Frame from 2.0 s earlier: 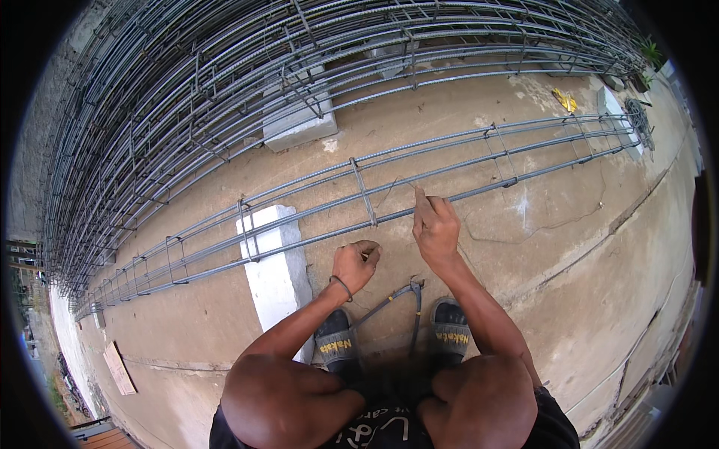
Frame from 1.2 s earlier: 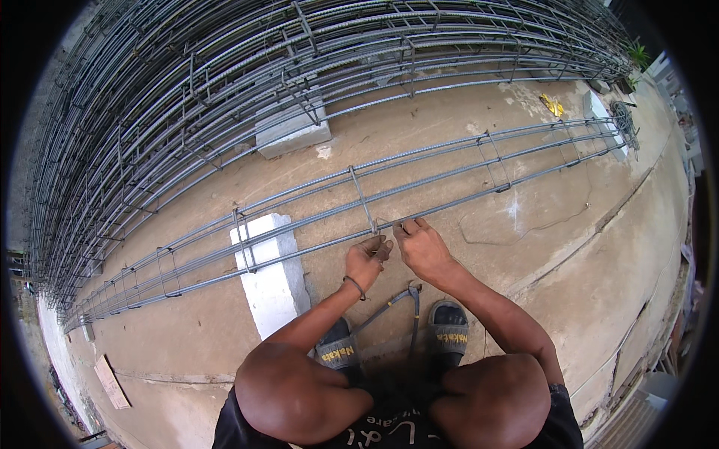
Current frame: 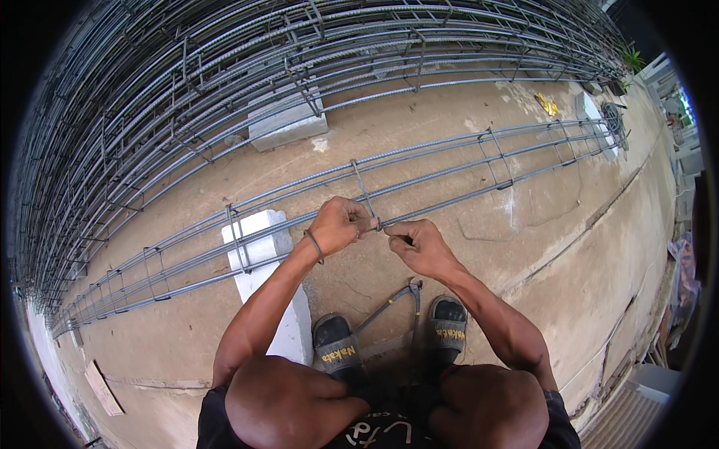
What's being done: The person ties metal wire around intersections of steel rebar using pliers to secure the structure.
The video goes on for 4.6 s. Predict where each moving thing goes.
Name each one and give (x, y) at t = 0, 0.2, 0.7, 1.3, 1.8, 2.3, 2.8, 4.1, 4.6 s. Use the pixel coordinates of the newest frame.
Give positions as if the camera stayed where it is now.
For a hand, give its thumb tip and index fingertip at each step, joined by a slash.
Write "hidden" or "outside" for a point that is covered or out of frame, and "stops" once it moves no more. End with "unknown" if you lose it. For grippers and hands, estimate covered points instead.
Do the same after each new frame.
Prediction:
thin tie wire: (380, 227) (375, 226) (373, 227) (379, 228) (378, 227) (377, 236) (376, 251) (384, 241) (375, 239)
left hand: (374, 224)/(367, 229) (356, 218)/(354, 216) (359, 223)/(366, 217) (371, 244)/(370, 225) (373, 240)/(374, 233) (377, 238)/(377, 234) (374, 253)/(375, 245) (380, 253)/(369, 259) (392, 242)/(386, 244)
right hand: (395, 241)/(395, 244) (393, 240)/(397, 245) (391, 237)/(392, 243) (393, 236)/(386, 239) (394, 236)/(387, 235) (382, 260)/(378, 248) (387, 277)/(383, 265) (396, 259)/(398, 264) (415, 295)/(426, 293)

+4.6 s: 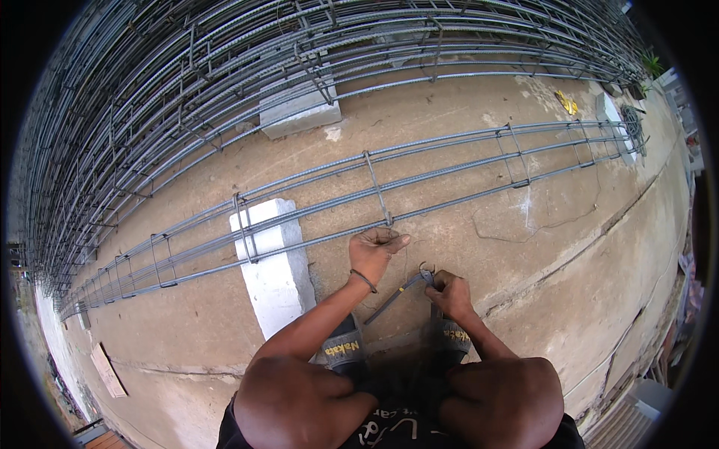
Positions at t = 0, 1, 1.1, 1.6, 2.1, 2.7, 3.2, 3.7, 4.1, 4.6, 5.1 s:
pliers with gray and yellow handles: (422, 283) (412, 234) (409, 242) (406, 249) (395, 272) (438, 233) (432, 243) (423, 252) (436, 235) (420, 260) (426, 243)
thin tie wire: (389, 232) (397, 230) (399, 229) (400, 232) (400, 232) (403, 229) (396, 230) (397, 229) (400, 225) (396, 227) (402, 225)
left hand: (405, 237)/(399, 238) (402, 250)/(399, 231) (401, 254)/(398, 230) (401, 267)/(403, 240) (420, 242)/(429, 246) (445, 226)/(455, 222) (434, 239)/(447, 234) (426, 233)/(427, 243) (428, 221)/(432, 222) (426, 252)/(437, 249) (436, 218)/(431, 237)
right hand: (427, 292)/(437, 290) (438, 283)/(441, 260) (438, 293)/(435, 258) (439, 289)/(435, 257) (427, 310)/(419, 299) (471, 253)/(475, 235) (455, 274)/(456, 268) (443, 295)/(456, 276) (476, 256)/(474, 235) (435, 318)/(434, 309) (459, 272)/(468, 262)

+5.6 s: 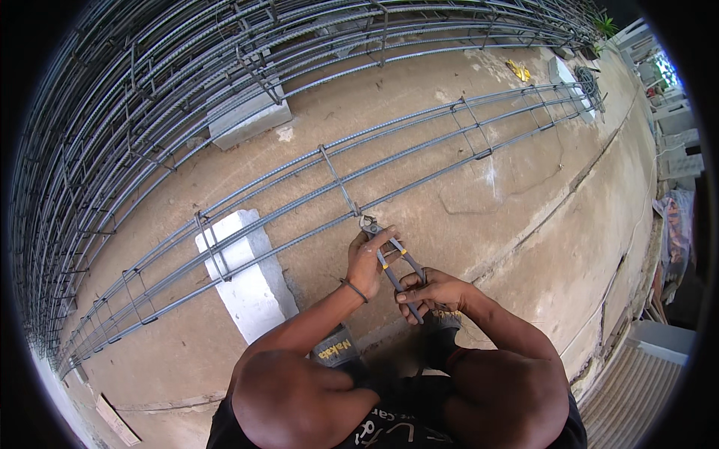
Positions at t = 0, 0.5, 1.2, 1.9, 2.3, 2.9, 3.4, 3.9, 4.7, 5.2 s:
pliers with gray and yellow handles: (392, 258) (408, 246) (391, 258) (404, 235) (412, 232) (388, 258) (378, 261) (428, 225) (438, 225) (438, 225)
thin tie wire: (365, 221) (363, 217) (359, 218) (363, 215) (366, 216) (356, 217) (357, 222) (394, 276) (380, 244) (387, 237)
left hand: (390, 231)/(391, 232) (392, 208)/(384, 229) (386, 221)/(385, 237) (384, 225)/(397, 207) (388, 218)/(392, 215) (381, 219)/(378, 237) (388, 247)/(386, 252) (386, 245)/(400, 249) (368, 225)/(372, 224) (386, 247)/(385, 237)
right hand: (400, 296)/(402, 301) (415, 278)/(440, 236) (396, 294)/(395, 279) (415, 274)/(428, 237) (450, 246)/(448, 235) (404, 290)/(409, 271) (403, 277)/(394, 301) (429, 259)/(434, 229) (393, 252)/(391, 250) (388, 236)/(387, 238)

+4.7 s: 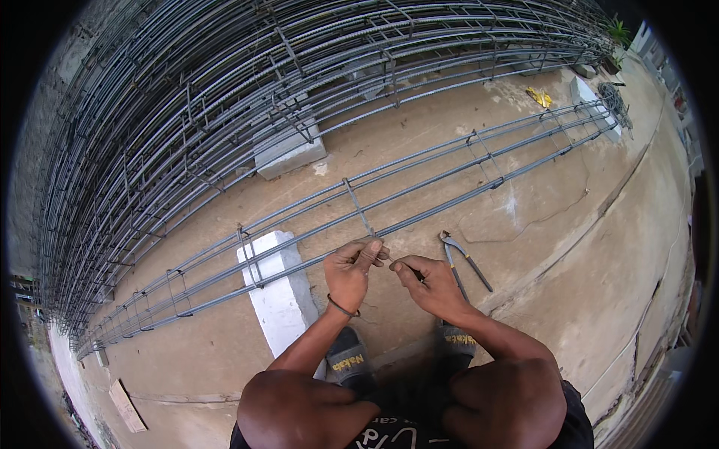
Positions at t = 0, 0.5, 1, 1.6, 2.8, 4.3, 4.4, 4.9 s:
thin tie wire: (388, 262) (395, 256) (442, 197) (373, 188) (357, 194) (354, 204) stops
left hand: (376, 243)/(382, 244) (390, 262)/(391, 254) (360, 212)/(346, 207) (369, 211)/(353, 213) (371, 227)/(371, 220) (342, 207)/(339, 209) (342, 205)/(339, 207) (355, 215)/(351, 206)
right hand: (399, 269)/(399, 268) (398, 257)/(399, 259) (446, 212)/(440, 214) (395, 178)/(391, 174) (362, 188)/(362, 190) (364, 209)/(367, 206) (363, 207)/(366, 203) (360, 204)/(363, 202)

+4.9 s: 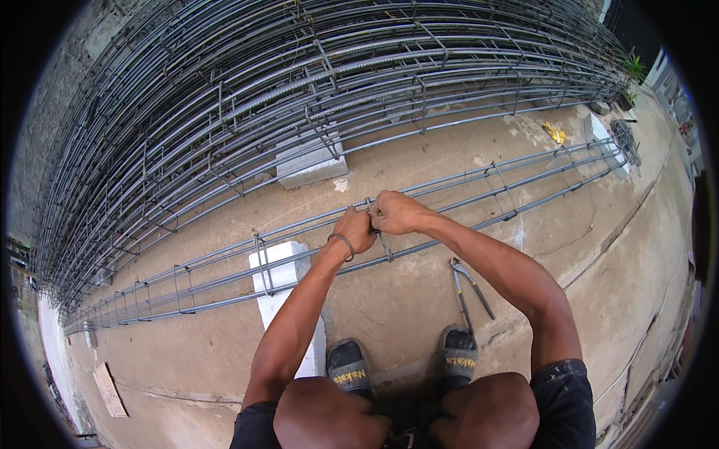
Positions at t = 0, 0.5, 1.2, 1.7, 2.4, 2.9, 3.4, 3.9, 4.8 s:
thin tie wire: (373, 222) (372, 221) (379, 227) (369, 228) (373, 199) (359, 220) (377, 203) (389, 226) (383, 218)
left hand: (373, 233)/(369, 225) (374, 236)/(372, 223) (372, 240)/(380, 233) (372, 230)/(372, 225) (372, 216)/(372, 226) (357, 213)/(351, 218) (379, 210)/(392, 207) (383, 231)/(380, 222) (385, 215)/(385, 213)
right hand: (381, 224)/(383, 223) (382, 221)/(385, 222) (385, 215)/(385, 219) (384, 243)/(386, 241) (385, 227)/(387, 220) (383, 232)/(386, 228) (384, 228)/(385, 224) (396, 220)/(409, 209) (490, 297)/(494, 288)

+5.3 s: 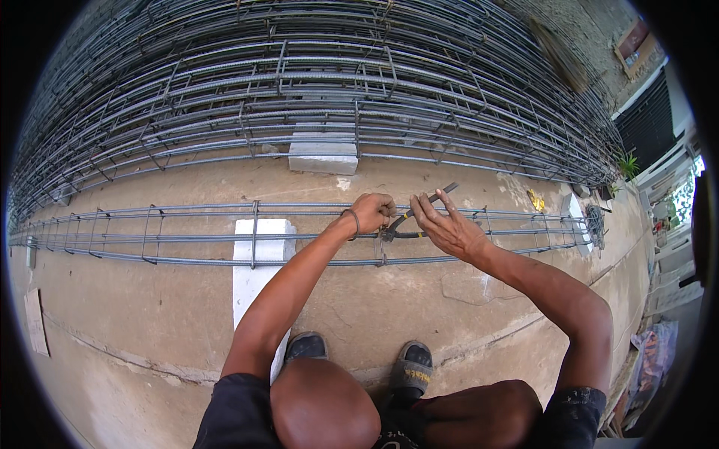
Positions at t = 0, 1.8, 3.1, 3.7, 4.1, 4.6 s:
pliers with gray and yellow handles: (410, 223) (417, 221) (422, 212) (423, 209) (434, 212) (439, 216)
left hand: (384, 219)/(391, 213) (414, 236)/(418, 202) (430, 217)/(426, 208) (422, 219)/(423, 199) (440, 227)/(427, 225) (436, 231)/(426, 227)
right hand: (432, 227)/(422, 208) (449, 214)/(444, 200) (443, 211)/(443, 207) (440, 200)/(443, 189) (457, 222)/(453, 211) (451, 223)/(447, 215)

